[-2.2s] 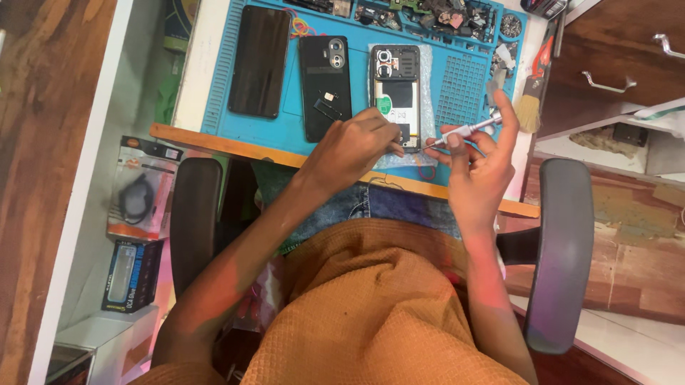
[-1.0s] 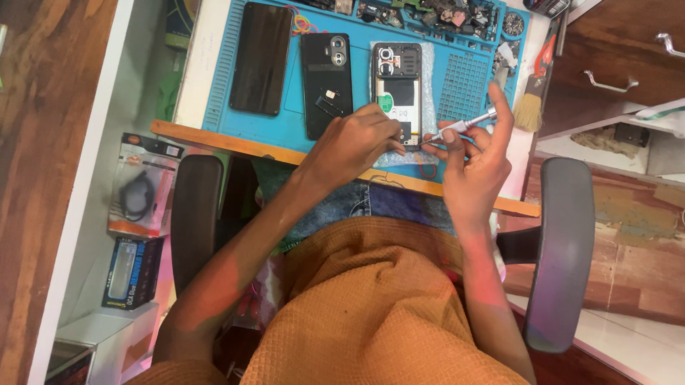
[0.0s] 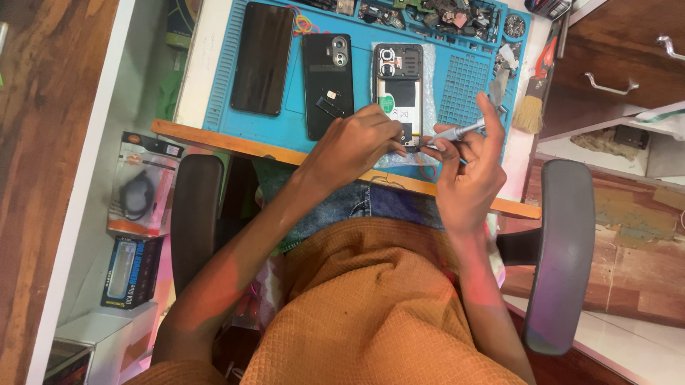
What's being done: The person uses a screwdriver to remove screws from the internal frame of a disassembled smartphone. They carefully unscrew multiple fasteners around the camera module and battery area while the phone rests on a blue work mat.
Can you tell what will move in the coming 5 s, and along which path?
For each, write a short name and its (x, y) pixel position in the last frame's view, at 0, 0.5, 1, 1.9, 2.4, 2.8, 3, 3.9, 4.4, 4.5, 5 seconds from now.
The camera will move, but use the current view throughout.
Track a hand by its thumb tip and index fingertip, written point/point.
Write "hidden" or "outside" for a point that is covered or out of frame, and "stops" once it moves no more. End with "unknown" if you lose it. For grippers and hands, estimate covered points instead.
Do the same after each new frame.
silver precision screwdriver: (452, 134) (449, 135) (438, 140) (434, 142) (431, 142) (432, 143) (428, 141) (439, 120) stops
left hand: (398, 146)/(391, 141) (399, 146)/(393, 141) (395, 144)/(391, 139) (401, 131)/(391, 124) (397, 132)/(392, 127) (393, 131)/(391, 130) (393, 133)/(389, 131) (387, 135)/(390, 130) stops
right hand: (444, 136)/(482, 97) (444, 137)/(473, 98) (433, 150)/(448, 116) (433, 150)/(447, 117) (442, 149)/(435, 117) (423, 146)/(441, 113) (440, 148)/(431, 114) (424, 125)/(476, 90) stops

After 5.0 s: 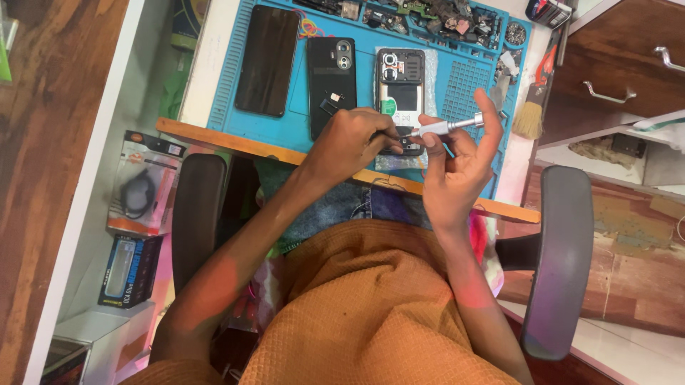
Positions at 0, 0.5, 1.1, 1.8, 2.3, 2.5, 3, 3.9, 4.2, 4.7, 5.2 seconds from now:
silver precision screwdriver: (442, 127) (441, 131) (440, 132) (439, 132) (437, 132) (436, 132) (410, 143) stops
left hand: (389, 137)/(394, 135) (389, 135)/(395, 137) (392, 137)/(395, 134) (390, 117)/(387, 115) (390, 118)/(386, 117) (391, 118)/(385, 118) (394, 122)/(385, 119) (387, 120)/(386, 115) (389, 122)/(387, 117) (387, 125)/(387, 120) (381, 135)/(383, 134)
right hand: (428, 131)/(479, 99) (425, 135)/(477, 105) (427, 135)/(477, 105) (430, 136)/(471, 98) (428, 137)/(470, 97) (425, 139)/(471, 96) (402, 152)/(414, 117) (410, 147)/(416, 113) (405, 145)/(414, 113) (421, 151)/(404, 119) (417, 148)/(406, 120)

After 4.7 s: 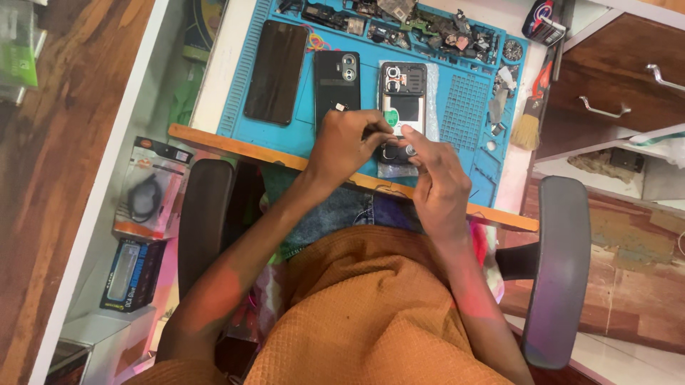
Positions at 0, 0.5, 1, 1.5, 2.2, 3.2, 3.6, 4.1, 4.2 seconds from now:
silver precision screwdriver: (408, 151) (409, 150) (407, 151) (407, 147) (430, 140) (416, 147) (415, 147) (409, 147) (408, 149)
left hand: (392, 135)/(391, 130) (386, 144)/(388, 144) (369, 111)/(370, 110) (380, 135)/(386, 136) (382, 156)/(392, 159) (380, 156)/(388, 157) (381, 156)/(387, 157) (384, 147)/(378, 147) (385, 149)/(378, 148)
right hand: (424, 161)/(408, 129) (420, 158)/(410, 130) (404, 156)/(413, 126) (414, 156)/(410, 120) (431, 147)/(459, 103) (426, 154)/(428, 116) (425, 153)/(428, 114) (415, 153)/(415, 121) (424, 153)/(413, 122)

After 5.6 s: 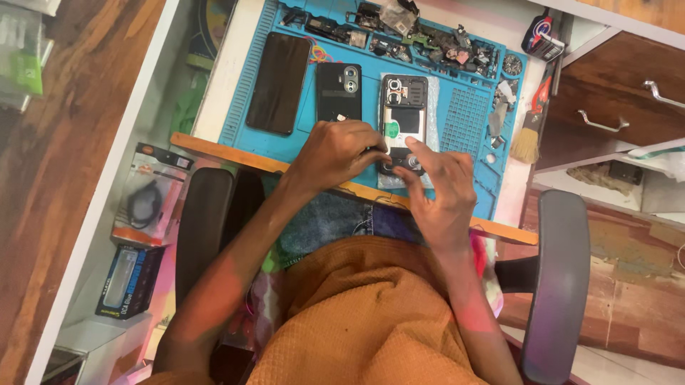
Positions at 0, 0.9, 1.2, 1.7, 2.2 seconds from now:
silver precision screwdriver: (409, 160) (429, 137) (427, 137) (430, 137) (423, 138)
left hand: (386, 158)/(380, 147) (389, 160)/(384, 149) (390, 160)/(384, 148) (381, 150)/(380, 144) (372, 133)/(369, 126)
right hand: (400, 166)/(412, 136) (419, 140)/(463, 103) (417, 140)/(461, 103) (419, 140)/(464, 103) (410, 139)/(447, 102)

